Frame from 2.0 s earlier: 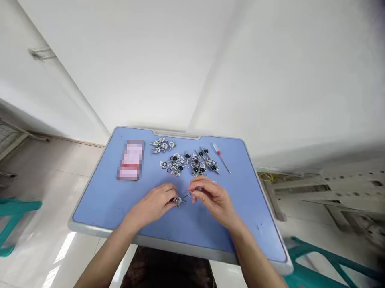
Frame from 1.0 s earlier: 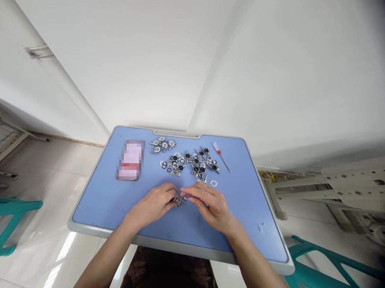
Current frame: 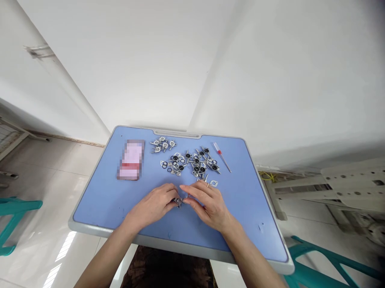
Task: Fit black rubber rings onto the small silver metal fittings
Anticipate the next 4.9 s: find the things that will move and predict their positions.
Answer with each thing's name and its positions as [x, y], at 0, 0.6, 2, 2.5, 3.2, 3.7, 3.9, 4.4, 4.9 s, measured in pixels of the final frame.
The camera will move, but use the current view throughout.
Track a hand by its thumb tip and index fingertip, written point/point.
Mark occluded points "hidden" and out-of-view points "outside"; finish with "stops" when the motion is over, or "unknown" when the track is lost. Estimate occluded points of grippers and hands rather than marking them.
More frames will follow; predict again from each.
small thin metal screwdriver: [188, 197] [186, 197] [223, 188] [221, 196] hidden hidden hidden hidden hidden
left hand: [178, 201]/[180, 202] [178, 201]/[181, 201] [173, 197]/[181, 185] [177, 200]/[186, 185] [165, 187]/[163, 196] [167, 186]/[166, 196] [167, 186]/[165, 195] [180, 199]/[183, 193] [182, 200]/[185, 195]
right hand: [188, 197]/[180, 186] [189, 198]/[179, 190] [232, 168]/[226, 161] [225, 176]/[218, 167] [221, 175]/[216, 176] [216, 170]/[208, 167] [215, 169]/[209, 169] [213, 169]/[210, 170] [199, 200]/[196, 204]

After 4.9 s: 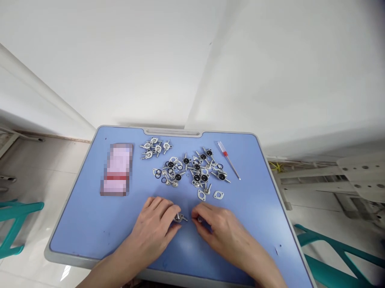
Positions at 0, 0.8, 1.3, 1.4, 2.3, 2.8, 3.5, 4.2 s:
left hand: [177, 219]/[180, 214] [176, 216]/[176, 219] [176, 215]/[176, 220] [176, 215]/[176, 219] stops
right hand: [199, 217]/[195, 223] [197, 226]/[192, 231] [190, 208]/[189, 212] [185, 209]/[185, 215] [190, 203]/[187, 206] [197, 209]/[193, 214] [187, 211]/[181, 214] [191, 214]/[180, 217]

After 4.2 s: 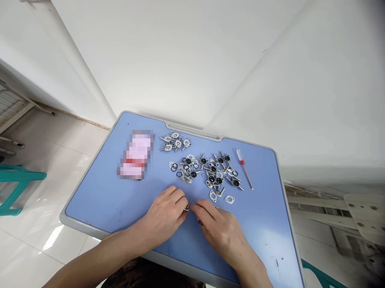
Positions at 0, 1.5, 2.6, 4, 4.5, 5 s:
small thin metal screwdriver: hidden [229, 215] [206, 212] [203, 209] stops
left hand: [185, 207]/[185, 211] [183, 205]/[184, 210] [185, 203]/[184, 205] stops
right hand: [203, 211]/[191, 211] [224, 196]/[213, 193] [219, 206]/[208, 204] [209, 207]/[198, 192] [209, 202]/[199, 186] [208, 204]/[201, 186]

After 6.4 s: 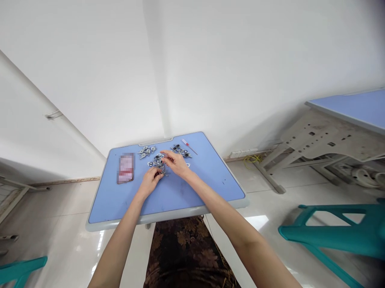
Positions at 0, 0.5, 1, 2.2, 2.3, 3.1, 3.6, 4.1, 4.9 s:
right hand: [162, 159]/[159, 153] [166, 161]/[159, 155] [165, 165]/[161, 162] [166, 166]/[161, 160] [166, 166]/[161, 161] [165, 166]/[162, 162] [166, 166]/[162, 162] [166, 167]/[161, 162] [163, 169]/[157, 164]

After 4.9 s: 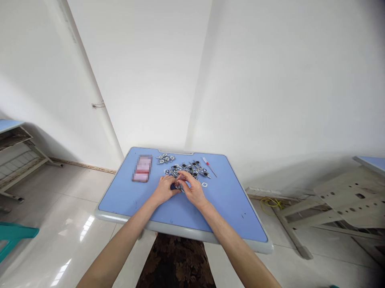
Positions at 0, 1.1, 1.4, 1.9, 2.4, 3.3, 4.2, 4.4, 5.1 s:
silver metal fitting with flange plate: [178, 186] [178, 186] [177, 186] [178, 186] [180, 187] [180, 188] [161, 163] [160, 163] hidden
small thin metal screwdriver: [179, 178] [178, 178] [178, 177] [179, 178] [184, 180] [183, 180] [192, 177] [192, 176] [197, 173]
left hand: [179, 189]/[177, 188] [179, 190]/[178, 187] [179, 190]/[179, 188] [179, 190]/[178, 188] [179, 189]/[179, 188] [179, 190]/[179, 187] [162, 166]/[162, 165] [162, 166]/[162, 164] [162, 170]/[168, 168]
right hand: [181, 180]/[177, 173] [180, 180]/[174, 173] [179, 179]/[174, 174] [179, 180]/[177, 174] [184, 178]/[182, 173] [183, 179]/[182, 174] [193, 173]/[194, 167] [193, 173]/[194, 167] [197, 170]/[199, 165]

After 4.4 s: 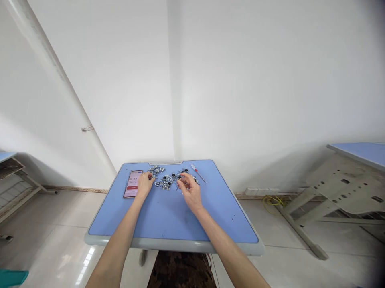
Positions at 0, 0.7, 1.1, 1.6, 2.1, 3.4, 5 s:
small thin metal screwdriver: [179, 185] [183, 181] [183, 182] [183, 182] [183, 181] [188, 180] hidden
silver metal fitting with black center: hidden hidden hidden hidden [171, 187] [174, 201] [174, 201]
left hand: [153, 178]/[153, 177] [152, 182]/[158, 180] [158, 185]/[164, 182] [172, 190]/[177, 185] [173, 189]/[178, 184] [167, 198]/[177, 199] [173, 184]/[175, 188]
right hand: [179, 181]/[180, 175] [183, 178]/[184, 173] [182, 178]/[185, 172] [182, 178]/[184, 173] [182, 178]/[184, 172] [188, 175]/[190, 170] unknown

